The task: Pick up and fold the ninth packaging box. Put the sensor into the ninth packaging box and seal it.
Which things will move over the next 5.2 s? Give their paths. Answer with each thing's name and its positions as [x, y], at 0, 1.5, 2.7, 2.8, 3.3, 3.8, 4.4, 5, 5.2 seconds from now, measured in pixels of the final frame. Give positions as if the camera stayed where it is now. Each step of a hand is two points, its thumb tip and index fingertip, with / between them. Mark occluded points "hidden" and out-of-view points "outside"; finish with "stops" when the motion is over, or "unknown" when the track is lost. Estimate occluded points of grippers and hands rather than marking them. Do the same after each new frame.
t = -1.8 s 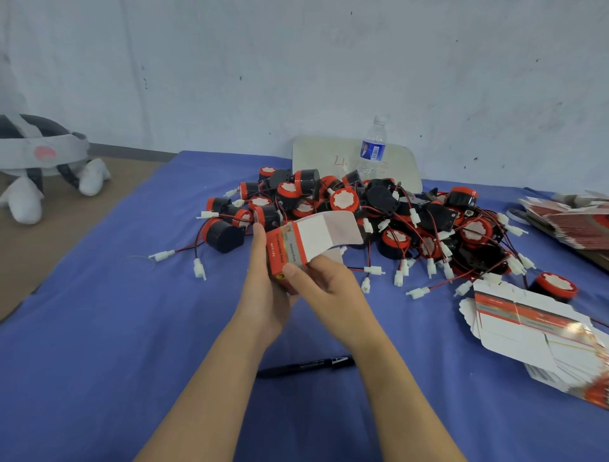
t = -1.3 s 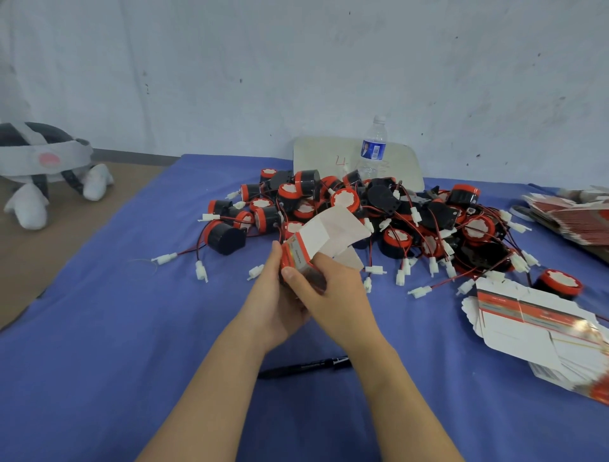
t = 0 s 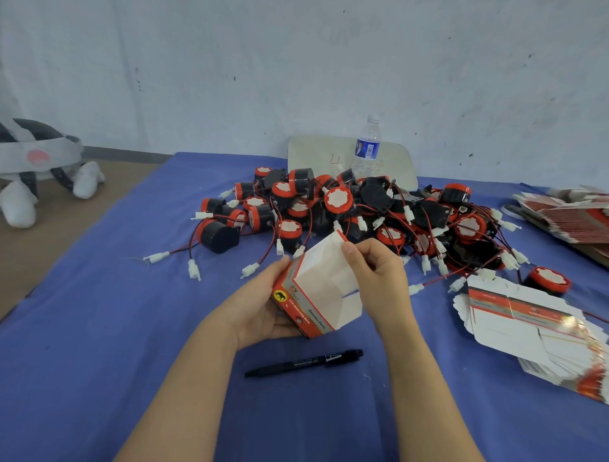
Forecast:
red and white packaging box: [314, 293] [310, 280] [300, 287] [304, 285] [329, 290] [329, 290] [329, 290] [316, 292] [309, 290]
red and black wired sensor: [261, 217] [261, 217] [261, 217] [261, 217] [252, 242] [284, 242] [320, 242] [320, 265] [312, 278]
left hand: [290, 257]/[312, 283] [286, 252]/[295, 264] [247, 252]/[253, 258] [252, 255]/[251, 258] [216, 222]/[225, 212] [272, 211]/[266, 178] [331, 265]/[314, 231] [332, 301]/[286, 225] [321, 303]/[277, 231]
right hand: [345, 244]/[347, 266] [330, 261]/[320, 263] [344, 265]/[341, 265] [348, 264]/[342, 265] [342, 263]/[346, 249] [264, 248]/[270, 262] [352, 229]/[346, 227] [306, 266]/[337, 248] [304, 278]/[326, 273]

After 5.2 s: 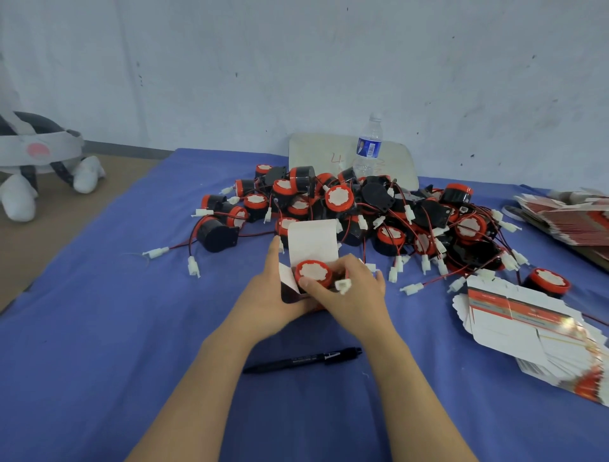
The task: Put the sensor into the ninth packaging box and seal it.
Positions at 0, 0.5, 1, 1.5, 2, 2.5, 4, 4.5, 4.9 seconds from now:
red and white packaging box: [309, 288] [317, 284] [322, 289] [318, 288] [324, 291] [324, 289] [326, 291] [332, 277] [336, 275]
red and black wired sensor: [312, 276] [311, 281] [313, 280] [310, 277] [313, 280] [316, 282] [319, 283] [335, 276] [335, 276]
left hand: [320, 301]/[277, 229] [315, 291]/[330, 278] [316, 291]/[324, 280] [315, 293]/[322, 277] [318, 287]/[323, 279] [317, 287]/[322, 278] [322, 291]/[328, 288] [329, 286]/[334, 282] [336, 291]/[345, 266]
right hand: [304, 276]/[326, 271] [319, 274]/[328, 259] [329, 254]/[328, 261] [315, 281]/[311, 281] [326, 268]/[330, 269] [354, 252]/[348, 249] [351, 259]/[355, 263] [353, 264]/[356, 271] [344, 258]/[347, 270]

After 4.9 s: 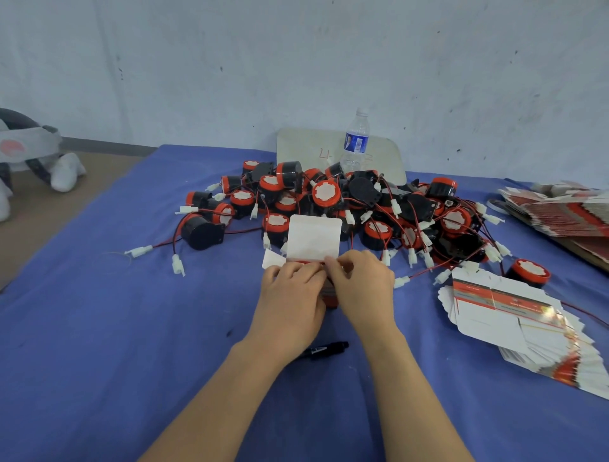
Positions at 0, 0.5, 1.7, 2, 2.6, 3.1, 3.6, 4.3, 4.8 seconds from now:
red and white packaging box: [319, 270] [320, 270] [323, 271] [327, 273] [322, 272] [313, 275] [311, 274] [309, 278] [309, 282]
red and black wired sensor: [321, 271] [320, 270] hidden hidden hidden [303, 269] [303, 269] hidden hidden
left hand: [322, 285]/[331, 261] [328, 287]/[336, 273] [328, 285]/[334, 265] [337, 289]/[336, 277] [326, 277]/[330, 271] [317, 281]/[295, 246] [317, 276]/[278, 217] [312, 266]/[283, 235] [307, 272]/[310, 252]
right hand: [331, 253]/[334, 265] [333, 270]/[328, 271] [352, 267]/[336, 268] [358, 265]/[360, 240] [341, 261]/[338, 263] [327, 263]/[334, 243] [324, 266]/[333, 245] [330, 275]/[320, 263] [315, 273]/[309, 258]

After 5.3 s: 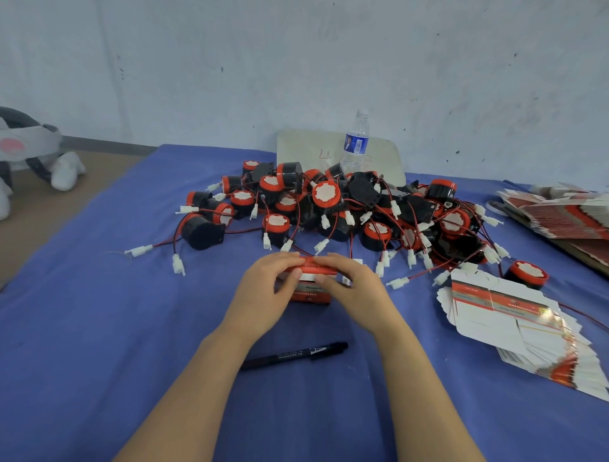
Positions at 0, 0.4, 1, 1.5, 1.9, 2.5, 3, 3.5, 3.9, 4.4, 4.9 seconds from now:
red and white packaging box: [308, 281] [308, 280] [306, 281] [306, 281] [304, 280] [299, 280] [296, 279] [303, 279] [302, 279] [302, 279] outside
left hand: [298, 267]/[308, 255] [291, 269]/[306, 254] [284, 272]/[307, 257] [286, 271]/[307, 259] [284, 274]/[293, 250] [277, 287]/[293, 256] [280, 266]/[283, 243] [289, 260]/[278, 246] [283, 264]/[275, 245] [281, 264]/[289, 273] outside
right hand: [315, 275]/[311, 258] [319, 266]/[311, 258] [320, 267]/[310, 259] [320, 267]/[312, 260] [318, 266]/[310, 260] [290, 267]/[304, 254] [290, 268]/[302, 252] [315, 264]/[323, 246] [316, 266]/[320, 249] [316, 264]/[309, 258] outside

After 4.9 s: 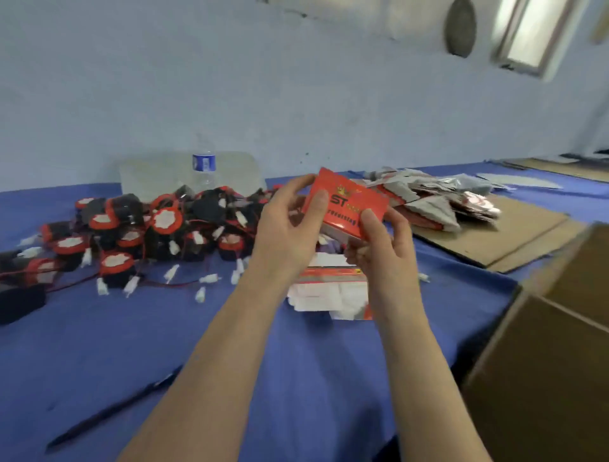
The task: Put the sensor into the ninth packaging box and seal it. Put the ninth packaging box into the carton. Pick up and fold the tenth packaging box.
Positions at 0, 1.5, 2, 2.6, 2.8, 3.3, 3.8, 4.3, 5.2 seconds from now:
red and white packaging box: [328, 280] [321, 278] [317, 270] [283, 243] [290, 243] [117, 249] [112, 277] [123, 272] [128, 274]
left hand: [324, 188]/[322, 174] [304, 275]/[311, 272] [291, 257]/[290, 256] [254, 251]/[254, 253] [251, 239]/[254, 242] [114, 257]/[68, 239] [116, 282]/[63, 274] [121, 281]/[61, 269] [129, 286]/[68, 267]
right hand: [362, 211]/[368, 203] [340, 280]/[349, 275] [338, 273]/[342, 268] [341, 287]/[348, 286] [351, 244]/[337, 249] [141, 248]/[164, 209] [137, 273]/[145, 248] [137, 277]/[159, 256] [138, 267]/[158, 267]

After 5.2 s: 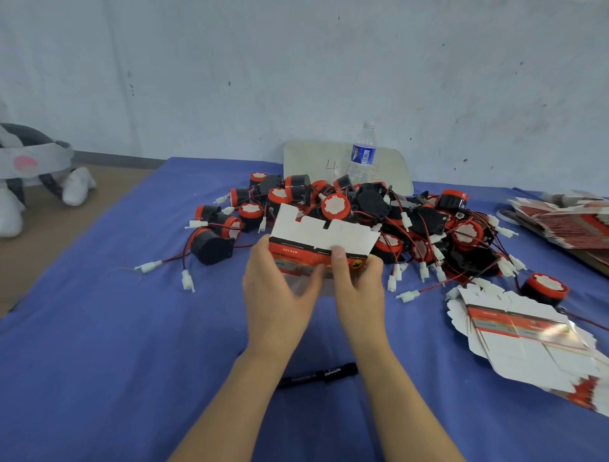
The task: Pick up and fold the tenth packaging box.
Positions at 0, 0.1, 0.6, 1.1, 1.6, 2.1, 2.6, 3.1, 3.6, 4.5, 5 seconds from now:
red and white packaging box: [319, 252] [325, 252] [341, 259] [336, 262] [311, 246] [312, 258] [309, 266] [321, 267] [321, 265] [331, 283] [336, 295]
left hand: [324, 266]/[281, 233] [336, 272]/[286, 231] [343, 282]/[314, 240] [345, 286]/[318, 233] [336, 256]/[264, 213] [334, 268]/[316, 237] [317, 254]/[306, 241] [311, 257]/[307, 249] [307, 248]/[286, 211] [338, 275]/[320, 275] [354, 280]/[342, 249]
right hand: [334, 250]/[344, 254] [337, 245]/[342, 252] [351, 245]/[384, 240] [336, 258]/[366, 260] [294, 262]/[365, 217] [330, 257]/[339, 228] [329, 257]/[332, 238] [341, 257]/[345, 247] [325, 259]/[347, 218] [349, 265]/[332, 260] [341, 283]/[327, 267]

